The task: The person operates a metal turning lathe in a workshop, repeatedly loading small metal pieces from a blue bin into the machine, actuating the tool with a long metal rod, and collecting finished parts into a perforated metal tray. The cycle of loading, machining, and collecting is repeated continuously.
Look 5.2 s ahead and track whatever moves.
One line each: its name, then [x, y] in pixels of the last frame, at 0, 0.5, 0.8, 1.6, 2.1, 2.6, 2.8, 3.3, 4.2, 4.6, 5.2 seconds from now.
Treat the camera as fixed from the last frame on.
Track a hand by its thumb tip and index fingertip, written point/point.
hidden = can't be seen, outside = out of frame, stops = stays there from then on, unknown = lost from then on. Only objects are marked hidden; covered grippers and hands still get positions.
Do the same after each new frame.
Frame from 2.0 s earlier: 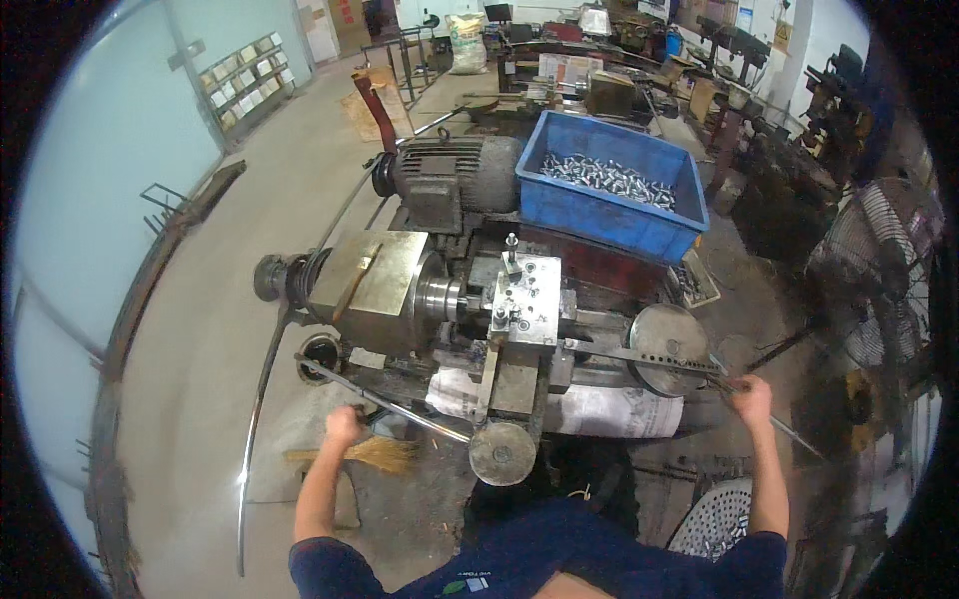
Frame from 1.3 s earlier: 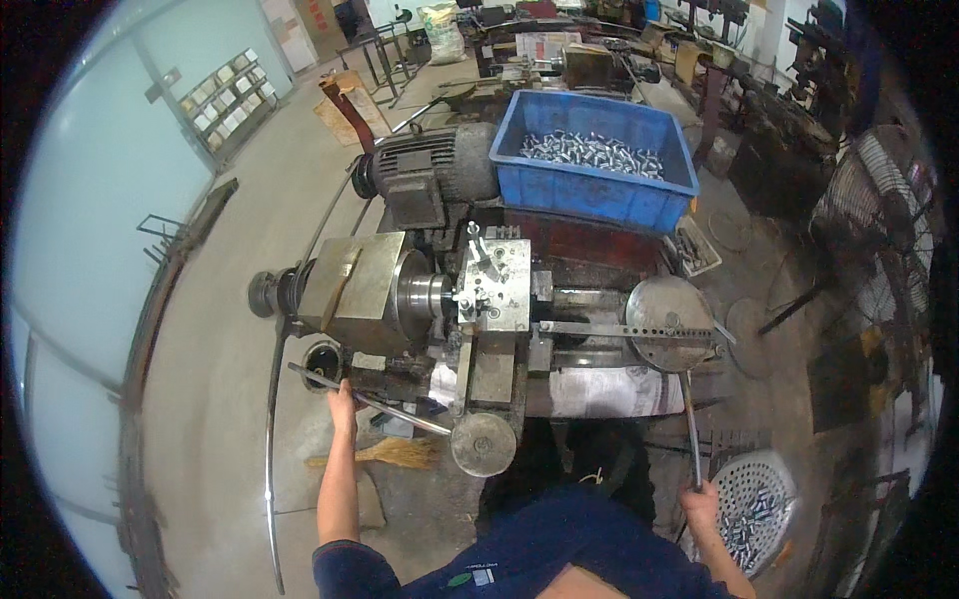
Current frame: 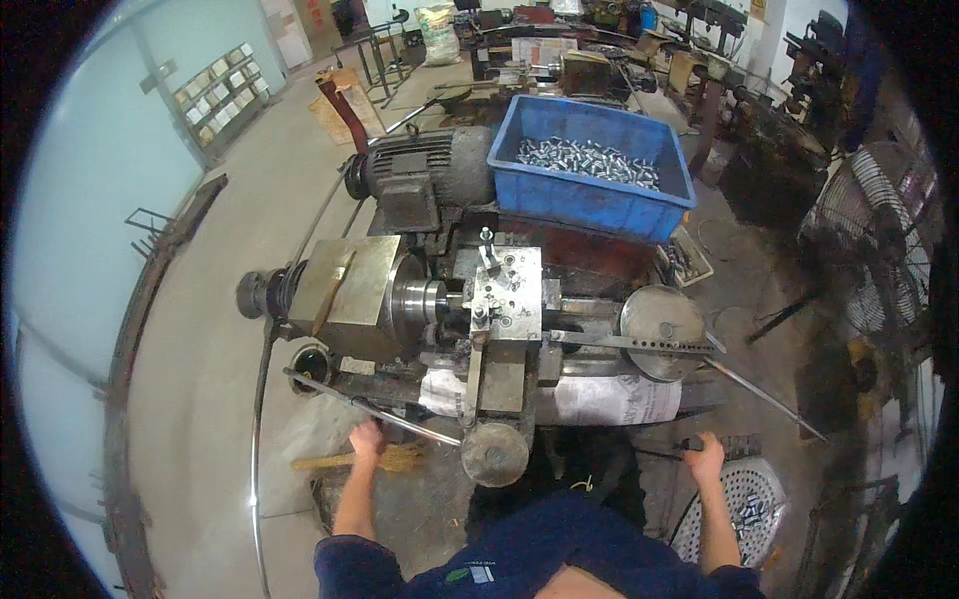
long steel clamping lever: [255, 434] [255, 434] [257, 446] [291, 458] [284, 435] hidden hidden hidden [272, 483] [272, 483] [279, 450]
small metal piece: hidden hidden hidden hidden hidden hidden hidden hidden [532, 396] [539, 388] [473, 290]
left hand: [389, 423]/[373, 430] [382, 433]/[370, 430] [278, 422]/[268, 411] [301, 477]/[293, 488] [307, 465]/[288, 463] [420, 398]/[416, 384] [424, 400]/[418, 394] [413, 388]/[409, 384] [531, 404]/[532, 415] [523, 405]/[523, 417] [283, 442]/[280, 424]
right hand: [693, 451]/[701, 432] [682, 383]/[683, 359] [507, 319]/[496, 296] [451, 324]/[454, 308] [611, 208]/[605, 172] [766, 386]/[767, 374] [766, 495]/[768, 494] [729, 496]/[737, 494] [551, 445]/[536, 430] [557, 435]/[530, 423] [479, 311]/[473, 303]

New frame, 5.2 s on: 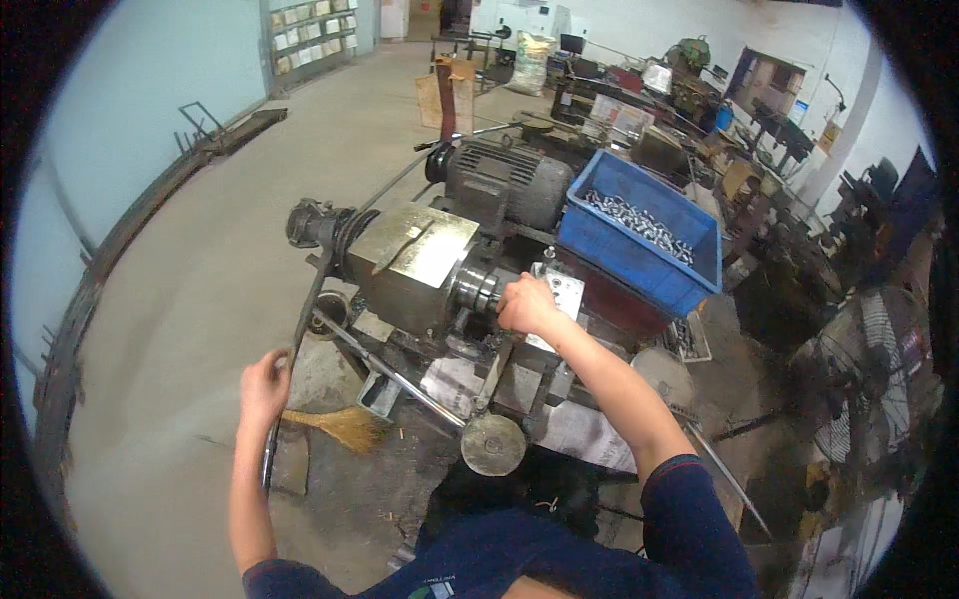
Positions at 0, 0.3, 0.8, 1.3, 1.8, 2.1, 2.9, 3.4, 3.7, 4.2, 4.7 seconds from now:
straight steel feed lever: [730, 476] [730, 476] [730, 476] [730, 476] [710, 482] [656, 495] [692, 484] [731, 474] stops
long steel clamping lever: [286, 374] [278, 391] [227, 353] [241, 362] [241, 362] [241, 362] [241, 362] [241, 362] [241, 362] [241, 362] [223, 366]
steel lever with round hub: [390, 373] [390, 373] [390, 373] [390, 373] [390, 373] [364, 374] [377, 372] [385, 374] stops
shiny steel tool block: [554, 304] [554, 304] [554, 304] [554, 304] [554, 304] [526, 304] [539, 306] [547, 307] stops
left hand: [281, 372]/[284, 354] [279, 444]/[267, 432] [203, 385]/[203, 382] [357, 409]/[353, 398] [326, 355]/[321, 356] [331, 337]/[329, 341] [344, 338]/[345, 348] [369, 393]/[355, 385] [377, 405]/[362, 398] [328, 377]/[321, 367] [224, 381]/[215, 382]
right hand: [509, 317]/[505, 308] [495, 313]/[492, 307] [499, 317]/[499, 313] [619, 386]/[615, 361] [712, 498]/[722, 495] [643, 545]/[648, 542] [697, 515]/[709, 508] [660, 500]/[681, 480] [643, 502]/[651, 488] [607, 361]/[602, 336] [493, 308]/[495, 306]

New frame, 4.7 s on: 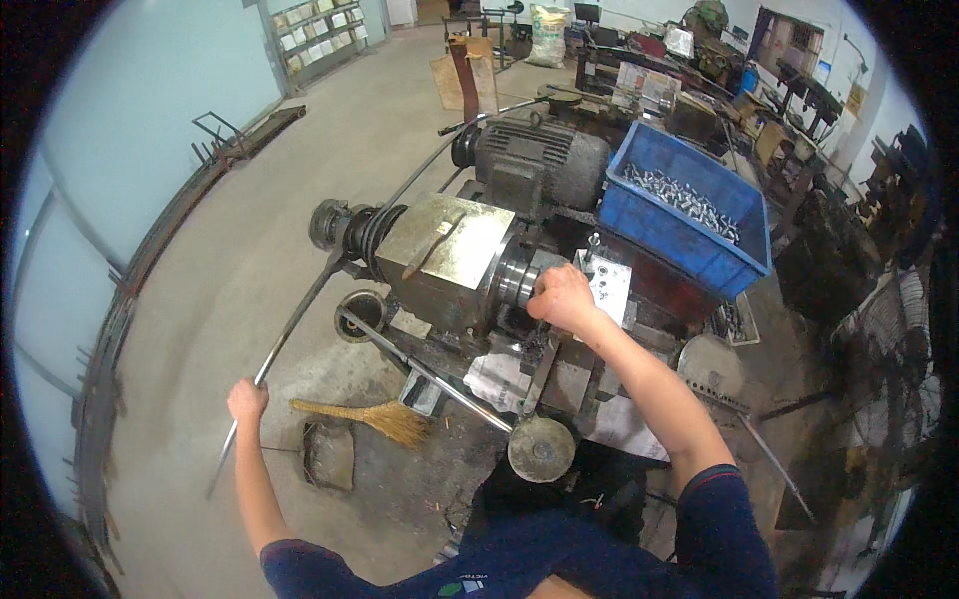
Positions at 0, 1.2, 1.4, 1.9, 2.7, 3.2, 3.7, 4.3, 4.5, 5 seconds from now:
long steel clamping lever: [262, 371] [327, 366] [376, 380] [376, 380] [376, 380] [376, 380] [333, 361] [307, 378] [262, 359] [280, 364]
small metal piece: hidden hidden hidden hidden [656, 436] [578, 426] [547, 288] [548, 291] [548, 290] [539, 292]
left hand: [264, 385]/[255, 387] [332, 404]/[314, 391] [438, 387]/[435, 360] [474, 367]/[470, 361] [548, 393]/[545, 385] [586, 421]/[572, 425] [340, 366]/[341, 350] [290, 430]/[282, 427] [236, 388]/[236, 384] [416, 402]/[400, 395]
right hand: [541, 301]/[543, 298] [711, 244]/[710, 218] [764, 291]/[767, 262] [732, 567]/[733, 568] [649, 477]/[654, 453] [588, 464]/[588, 442] [559, 315]/[557, 303] [553, 317]/[555, 309] [545, 311]/[547, 304] [660, 378]/[659, 348]

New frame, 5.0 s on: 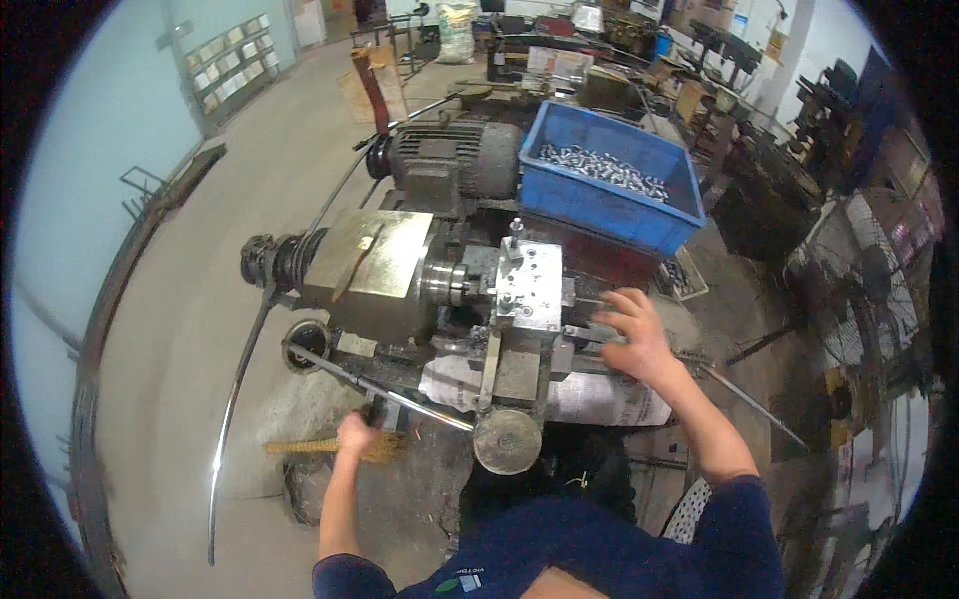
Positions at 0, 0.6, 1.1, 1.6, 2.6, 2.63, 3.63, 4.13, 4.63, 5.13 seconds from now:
straight steel feed lever: [757, 406] [743, 410] [675, 445] [686, 443] [757, 403] stops
long steel clamping lever: [229, 409] [229, 409] [229, 409] [229, 409] [229, 409] [229, 409] [223, 406] [280, 419] [278, 397] [291, 370]
left hand: [379, 422]/[361, 418] [319, 394]/[313, 394] [324, 361]/[325, 366] [331, 361]/[333, 370] [375, 421]/[363, 415] [376, 420]/[364, 414] [222, 426]/[219, 426] [295, 452]/[278, 452] [307, 439]/[286, 423] [419, 381]/[413, 374]
right hand: [610, 347]/[601, 318] [749, 425]/[754, 417] [665, 502]/[666, 499] [682, 497]/[688, 485] [695, 425]/[699, 407] [696, 418]/[699, 399] [477, 307]/[476, 298] [486, 301]/[489, 288] [607, 289]/[599, 255] [736, 457]/[740, 451]

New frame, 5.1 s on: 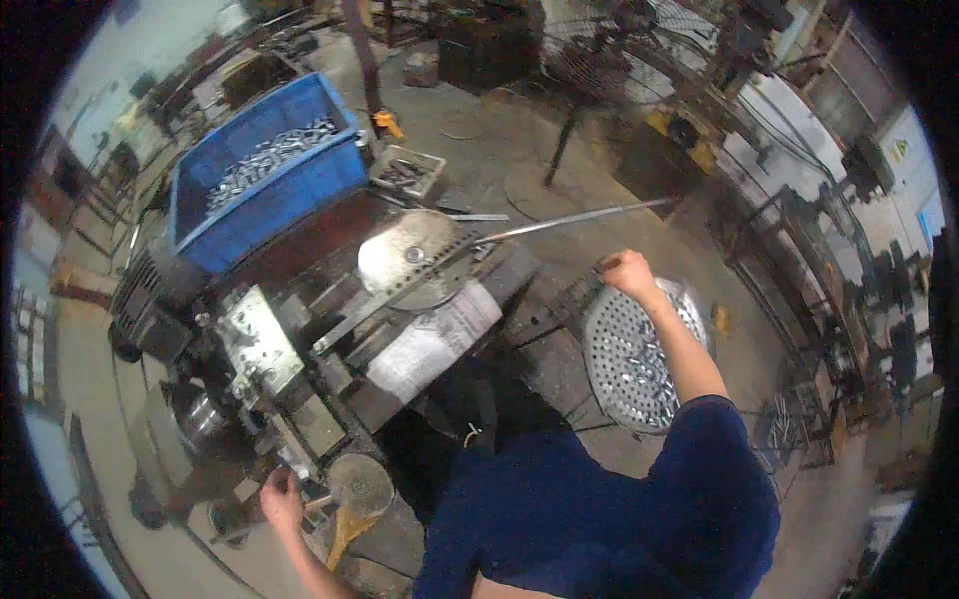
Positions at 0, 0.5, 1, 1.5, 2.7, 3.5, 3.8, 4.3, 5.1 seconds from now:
straight steel feed lever: [581, 217] [581, 217] [581, 217] [581, 217] [581, 217] [581, 217] [581, 217] [574, 220] [510, 340]
long steel clamping lever: [222, 565] [222, 565] [222, 565] [222, 565] outside outside outside stops
shiny steel tool block: [259, 343] [259, 343] [259, 343] [259, 343] [259, 343] [259, 343] [259, 343] [259, 343] [243, 361]
small metal piece: hidden hidden [464, 332] [338, 441] [237, 385] stops
left hand: [290, 479]/[283, 476] [279, 480]/[277, 479] [300, 461]/[293, 454] [328, 449]/[345, 453] outside [253, 591]/[244, 592] [322, 520]/[310, 520] [287, 527]/[276, 525] [243, 518]/[254, 518]
right hand: [607, 279]/[606, 268] [630, 331]/[641, 325] [495, 364]/[473, 346] [374, 456]/[349, 457] [252, 394]/[239, 392] [276, 378]/[255, 370] [434, 284]/[417, 269] [581, 233]/[583, 216] [559, 380]/[557, 372]

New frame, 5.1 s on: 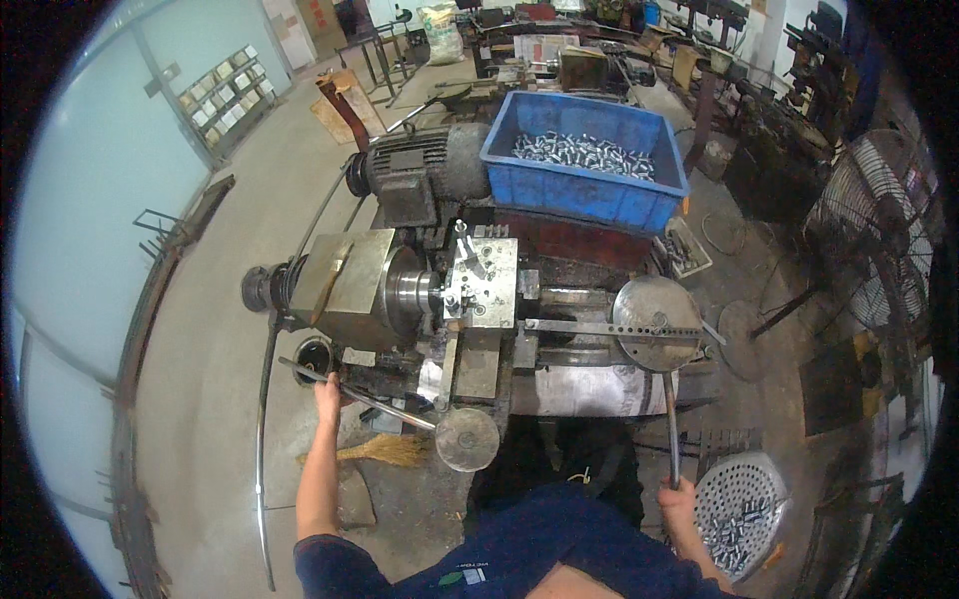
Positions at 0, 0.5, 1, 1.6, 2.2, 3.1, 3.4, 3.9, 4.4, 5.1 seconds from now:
straight steel feed lever: [673, 434] [749, 400] [772, 392] stops
long steel clamping lever: [261, 428] [261, 428] [261, 428] [261, 428] [259, 437] [269, 434] [286, 428] [280, 409] [327, 385] [327, 385]
shiny steel tool block: [482, 282] [496, 282] stops
left hand: [333, 370]/[341, 378] [343, 370]/[348, 373] [384, 418]/[370, 413] [385, 423]/[375, 421] [270, 455]/[257, 449] [281, 457]/[274, 461] [302, 460]/[294, 463] [308, 434]/[294, 426] [420, 386]/[416, 378] [428, 384]/[427, 375]
right hand: [662, 492]/[665, 485] [754, 417]/[765, 404] [683, 447]/[696, 422] [673, 392]/[671, 370] [457, 305]/[458, 298] [447, 307]/[448, 298] [452, 302]/[457, 290] [595, 216]/[584, 182] [753, 451]/[754, 449] [702, 512]/[705, 510]

